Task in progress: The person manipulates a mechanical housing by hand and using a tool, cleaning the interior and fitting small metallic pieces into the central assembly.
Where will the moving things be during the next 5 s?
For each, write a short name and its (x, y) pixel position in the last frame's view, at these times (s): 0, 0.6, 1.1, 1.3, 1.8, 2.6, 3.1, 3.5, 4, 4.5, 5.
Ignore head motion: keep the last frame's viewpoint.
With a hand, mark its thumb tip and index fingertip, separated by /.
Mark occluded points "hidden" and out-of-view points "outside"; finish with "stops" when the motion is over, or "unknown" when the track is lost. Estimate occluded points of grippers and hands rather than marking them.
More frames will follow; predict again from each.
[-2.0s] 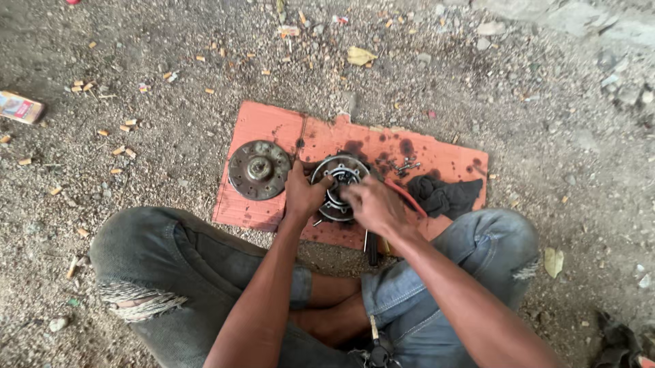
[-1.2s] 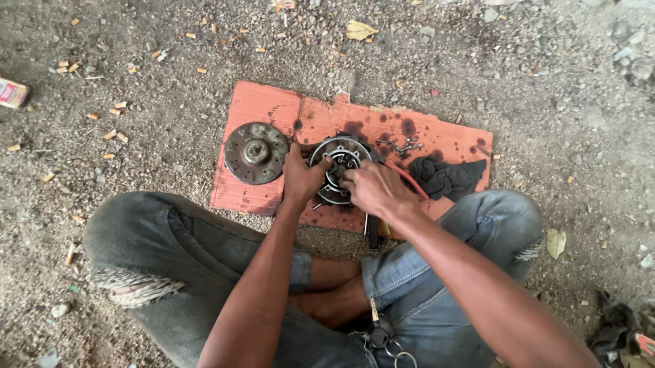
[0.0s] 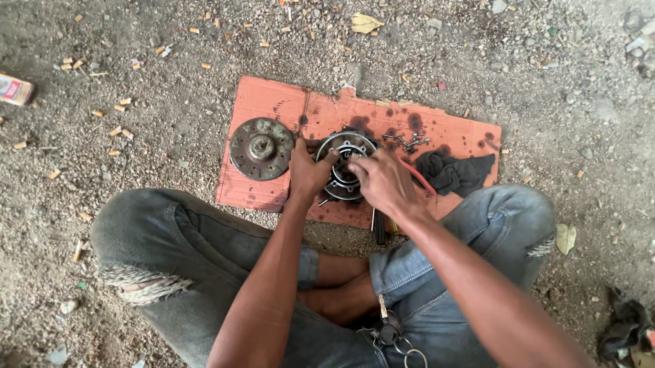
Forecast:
folded piece of beige sandpaper: (354, 160) (345, 172) (347, 173) (350, 172) (351, 172) (347, 176) (350, 167) (352, 165) (348, 173) stops
right hand: (353, 173)/(353, 170) (348, 178)/(351, 166) (351, 180)/(353, 170) (357, 175)/(358, 168) (366, 179)/(363, 174) (346, 181)/(351, 181) (350, 175)/(354, 173) stops

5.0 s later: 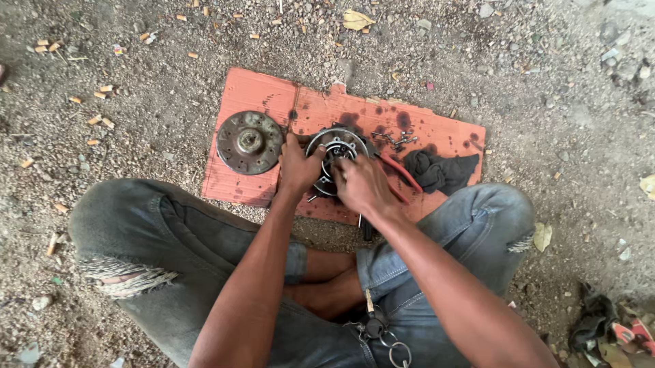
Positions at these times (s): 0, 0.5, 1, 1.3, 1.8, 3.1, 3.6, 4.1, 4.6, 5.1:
right hand: (337, 169)/(338, 162) (340, 170)/(340, 173) (337, 170)/(340, 167) (337, 172)/(339, 166) (340, 174)/(343, 173) (335, 172)/(333, 161) (344, 181)/(337, 175) (332, 167)/(342, 155) (332, 158)/(338, 158) (336, 156)/(340, 160)

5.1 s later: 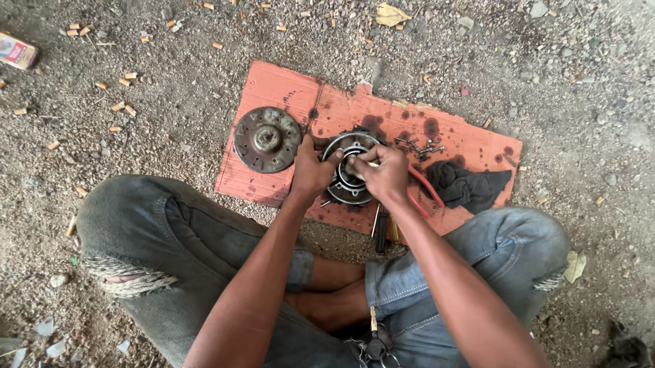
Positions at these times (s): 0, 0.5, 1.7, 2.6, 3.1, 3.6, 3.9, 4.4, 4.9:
folded piece of beige sandpaper: (363, 164) (361, 165) (363, 166) (367, 166) (360, 172) (390, 163) (421, 181) (432, 185) (443, 190)
left hand: (342, 152)/(327, 145) (341, 152)/(326, 145) (343, 153)/(328, 145) (340, 152)/(325, 145) (339, 152)/(325, 144) (350, 155)/(325, 135) (347, 158)/(318, 141) (335, 167)/(305, 159) (331, 167)/(289, 145)
right hand: (354, 161)/(358, 165) (354, 158)/(362, 161) (351, 161)/(357, 163) (361, 155)/(366, 159) (356, 171)/(361, 173) (384, 158)/(390, 157) (417, 172)/(415, 159) (408, 186)/(399, 170) (407, 187)/(392, 172)

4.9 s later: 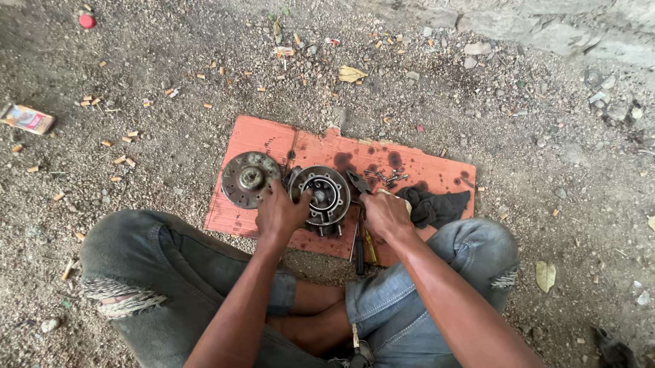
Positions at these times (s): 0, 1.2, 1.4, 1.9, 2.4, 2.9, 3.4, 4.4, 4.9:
left hand: (309, 196)/(273, 181) (305, 180)/(292, 178) (305, 185)/(295, 184) (328, 187)/(327, 185) (327, 193)/(330, 194) (323, 185)/(326, 182) (325, 190)/(327, 186) (322, 187)/(323, 183) (320, 189)/(319, 186)
right hand: (379, 210)/(366, 199) (387, 179)/(376, 174) (386, 180)/(380, 179) (343, 192)/(344, 183) (342, 206)/(337, 187) (335, 198)/(333, 169) (331, 202)/(330, 188) (338, 187)/(330, 177) (338, 187)/(330, 176)

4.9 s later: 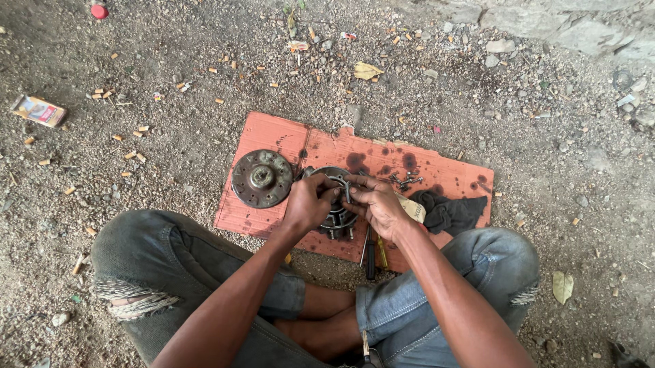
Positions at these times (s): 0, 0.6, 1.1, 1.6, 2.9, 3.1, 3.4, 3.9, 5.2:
small metal lever: (344, 187) (342, 189) (339, 187) (340, 182) (342, 190) (343, 190) (342, 190) (333, 194) (329, 191)
left hand: (334, 193)/(333, 189) (335, 196)/(335, 193) (332, 194)/(336, 189) (327, 190)/(333, 185) (336, 194)/(333, 189) (334, 196)/(334, 191) (321, 189)/(326, 184) (305, 172)/(302, 169) (314, 176)/(310, 174)
right hand: (353, 191)/(345, 179) (351, 193)/(350, 171) (345, 195)/(349, 166) (346, 193)/(344, 176) (340, 202)/(342, 188) (341, 203)/(343, 184) (341, 201)/(344, 183) (340, 201)/(342, 172) (332, 197)/(336, 175)

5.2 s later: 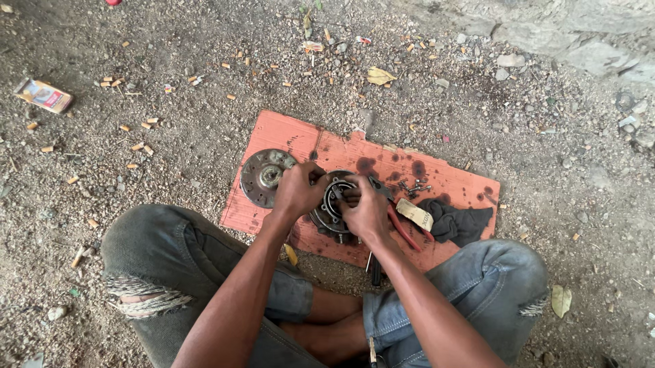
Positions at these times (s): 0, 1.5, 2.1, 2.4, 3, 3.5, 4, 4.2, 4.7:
right hand: (341, 200)/(346, 178) (362, 192)/(361, 188) (346, 195)/(341, 186) (346, 195)/(343, 189) (345, 195)/(343, 185) (345, 196)/(346, 187) (342, 193)/(343, 187) (343, 193)/(345, 186) (356, 186)/(356, 182)

